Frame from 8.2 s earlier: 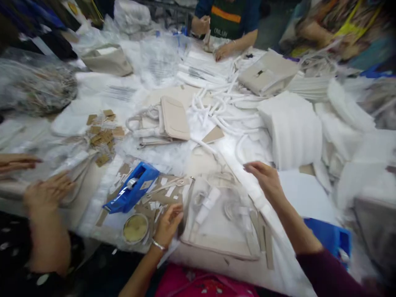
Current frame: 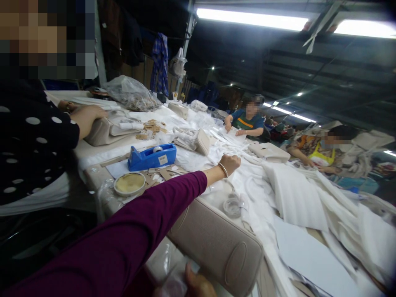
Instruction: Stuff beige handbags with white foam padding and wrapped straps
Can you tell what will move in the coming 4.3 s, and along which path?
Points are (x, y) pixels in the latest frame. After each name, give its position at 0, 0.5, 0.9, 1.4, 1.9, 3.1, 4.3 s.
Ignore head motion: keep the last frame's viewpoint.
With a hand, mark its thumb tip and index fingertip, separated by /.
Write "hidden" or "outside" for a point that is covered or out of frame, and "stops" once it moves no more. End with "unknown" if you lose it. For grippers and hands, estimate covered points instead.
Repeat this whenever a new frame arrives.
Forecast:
left hand: (234, 163)/(236, 163) (214, 158)/(213, 159) (188, 213)/(188, 189) (193, 212)/(191, 191) (192, 216)/(192, 198) (202, 213)/(212, 207) (215, 222)/(215, 220)

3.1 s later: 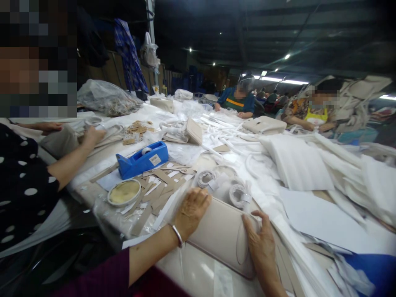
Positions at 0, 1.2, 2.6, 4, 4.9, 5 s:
beige handbag: (220, 227) (216, 224) (210, 223) (216, 227) stops
white foam strip: hidden hidden hidden (289, 241) (279, 250) (273, 243)
left hand: (203, 205)/(212, 197) (218, 211)/(218, 209) (214, 216)/(214, 208) (220, 220)/(220, 211) (220, 221)/(226, 211) (220, 221)/(225, 210)
right hand: (246, 216)/(251, 215) (211, 177)/(197, 179) (224, 217)/(221, 196) (341, 284)/(327, 268) (294, 267)/(285, 265) (282, 254)/(271, 248)

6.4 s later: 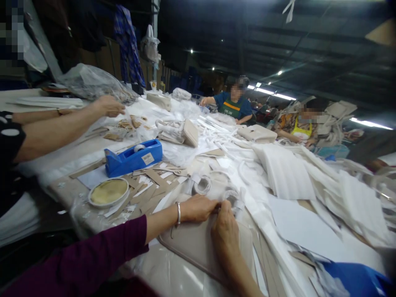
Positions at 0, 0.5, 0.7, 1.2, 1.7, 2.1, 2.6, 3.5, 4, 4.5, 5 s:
translucent white wrapping band: hidden hidden hidden (218, 165) (218, 192) (211, 209) (205, 225) (193, 238) (203, 246) (202, 254) (193, 272)
left hand: (215, 210)/(216, 210) (219, 196)/(222, 194) (216, 194)/(220, 191) (215, 196)/(218, 194) (213, 196)/(215, 196) (211, 188)/(216, 189) (209, 191)/(216, 195) (216, 218)/(216, 212) (214, 232)/(221, 219) (199, 246)/(215, 236) (200, 250)/(212, 237)
right hand: (223, 214)/(215, 208) (218, 214)/(209, 205) (230, 190)/(227, 185) (219, 158)/(221, 162) (218, 192)/(216, 192) (220, 227)/(208, 222) (210, 246)/(199, 241) (194, 263)/(191, 248) outside outside outside

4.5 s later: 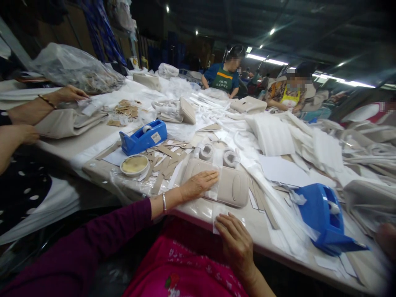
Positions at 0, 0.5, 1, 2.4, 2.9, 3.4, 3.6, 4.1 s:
translucent white wrapping band: (213, 193) (207, 202) (213, 178) (218, 171) (220, 172) (219, 174) (217, 176) (214, 178)
left hand: (211, 188)/(221, 180) (212, 190)/(219, 181) (208, 185)/(214, 185) (212, 188)/(220, 183) (213, 189)/(220, 182) (213, 190)/(220, 184) stops
right hand: (228, 231)/(214, 225) (210, 228)/(197, 223) (217, 172)/(214, 175) unknown

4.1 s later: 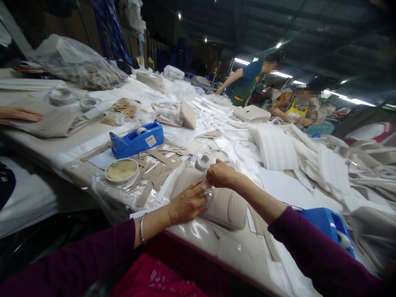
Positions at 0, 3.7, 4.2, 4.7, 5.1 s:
translucent white wrapping band: (209, 194) hidden hidden hidden (217, 210)
brown hang tag: hidden hidden (115, 101) (162, 130) (210, 164)
left hand: (206, 208)/(212, 199) (131, 101)/(130, 103) (118, 77)/(116, 79) (191, 99)/(185, 102) (237, 138)/(228, 136)

